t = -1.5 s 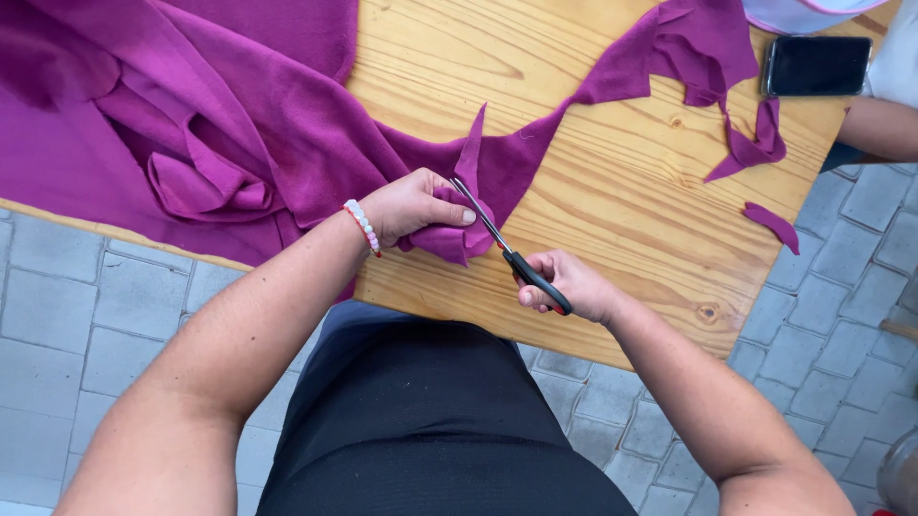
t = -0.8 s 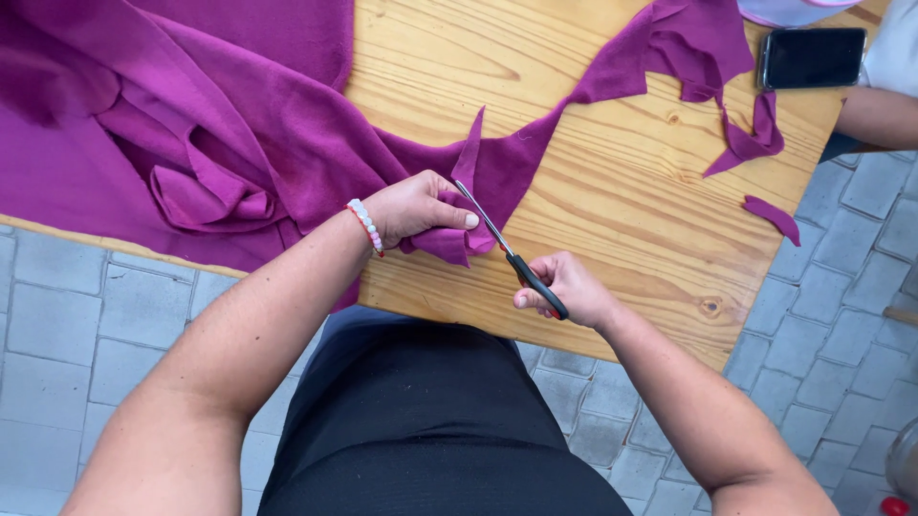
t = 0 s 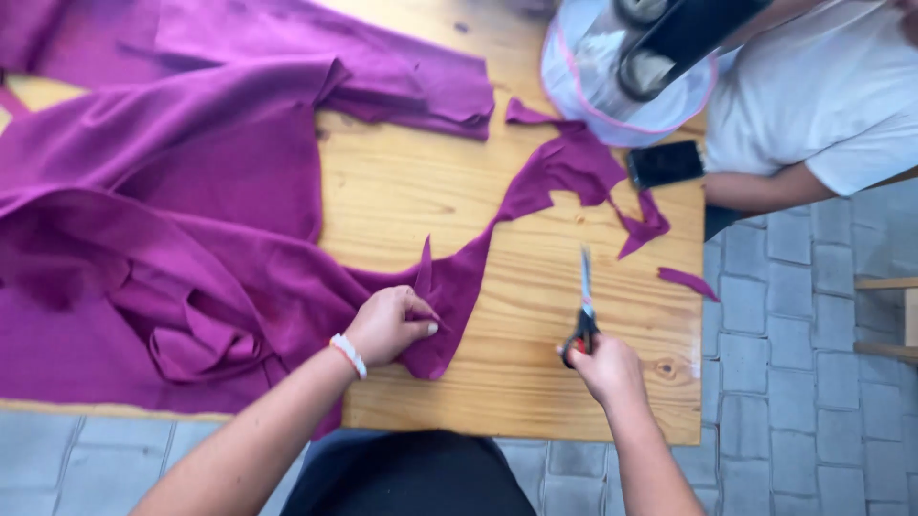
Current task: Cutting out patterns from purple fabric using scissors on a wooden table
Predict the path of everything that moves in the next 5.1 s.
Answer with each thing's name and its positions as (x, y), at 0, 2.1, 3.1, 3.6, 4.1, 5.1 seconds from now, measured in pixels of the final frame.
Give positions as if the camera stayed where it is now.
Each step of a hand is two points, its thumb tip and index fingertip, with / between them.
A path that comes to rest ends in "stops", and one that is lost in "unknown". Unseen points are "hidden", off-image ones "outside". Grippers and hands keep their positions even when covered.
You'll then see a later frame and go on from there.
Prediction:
scissors with black and red handles: (585, 312) (631, 344) stops
large purple fabric piece: (194, 258) (308, 281) (318, 311) (331, 333) (363, 327) (350, 317)
left hand: (436, 328)/(437, 319) (168, 207)/(177, 207) outside/(30, 360) unknown
right hand: (566, 349)/(579, 354) (770, 342)/(751, 331) (657, 385)/(656, 372) (660, 463)/(638, 444) (560, 392)/(573, 365) (551, 320)/(590, 284)

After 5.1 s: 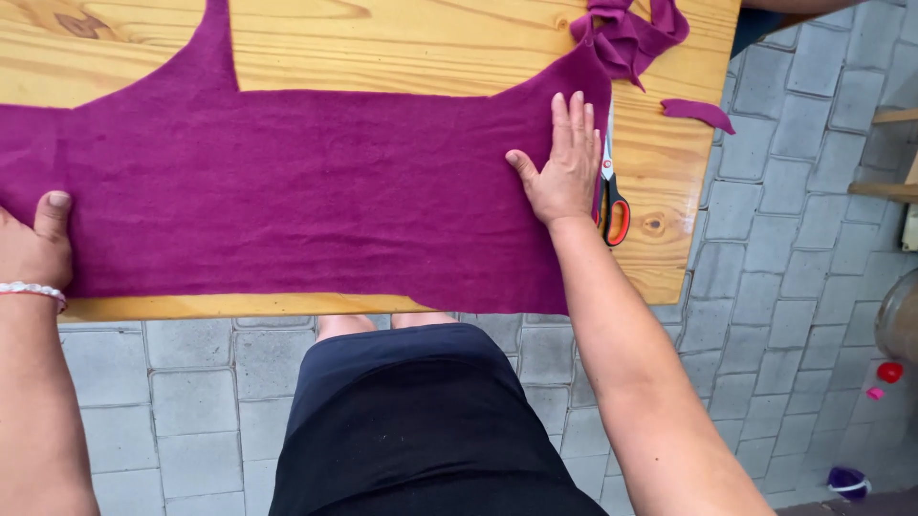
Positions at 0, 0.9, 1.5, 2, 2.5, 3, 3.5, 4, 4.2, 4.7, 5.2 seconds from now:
large purple fabric piece: (287, 193) (287, 193) (61, 133) (113, 123) (37, 148) outside (61, 165) (220, 174) (246, 175) (269, 180) (269, 180)
left hand: (58, 182)/outside (90, 195)/outside outside outside unknown
right hand: (504, 150)/(560, 95) (314, 211)/(319, 127) (280, 184)/(292, 106) (239, 173)/(270, 104) (249, 161)/(270, 93) (259, 171)/(272, 96) (289, 172)/(328, 99) (551, 204)/(566, 187) (540, 211)/(554, 192) (515, 213)/(549, 170) (595, 208)/(618, 175)

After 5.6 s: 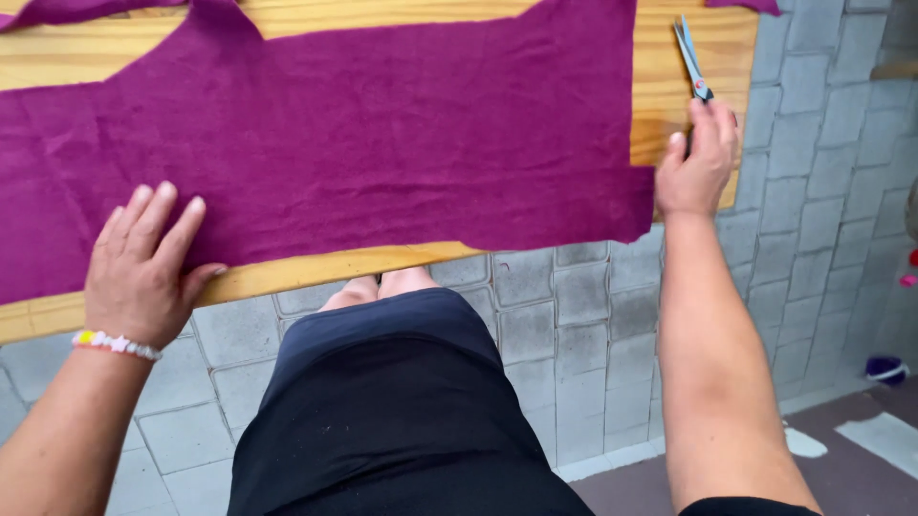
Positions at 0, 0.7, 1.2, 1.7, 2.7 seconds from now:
large purple fabric piece: (323, 151) (328, 149) (369, 144) (364, 144) (367, 132)
left hand: (224, 266)/(197, 207) (166, 266)/(187, 239) (167, 254)/(173, 237) (156, 236)/(147, 233) (158, 186)/(143, 169)
right hand: (675, 144)/(688, 108) (641, 231)/(625, 221) (660, 214)/(647, 207) (669, 168)/(670, 160) (640, 101)/(655, 77)

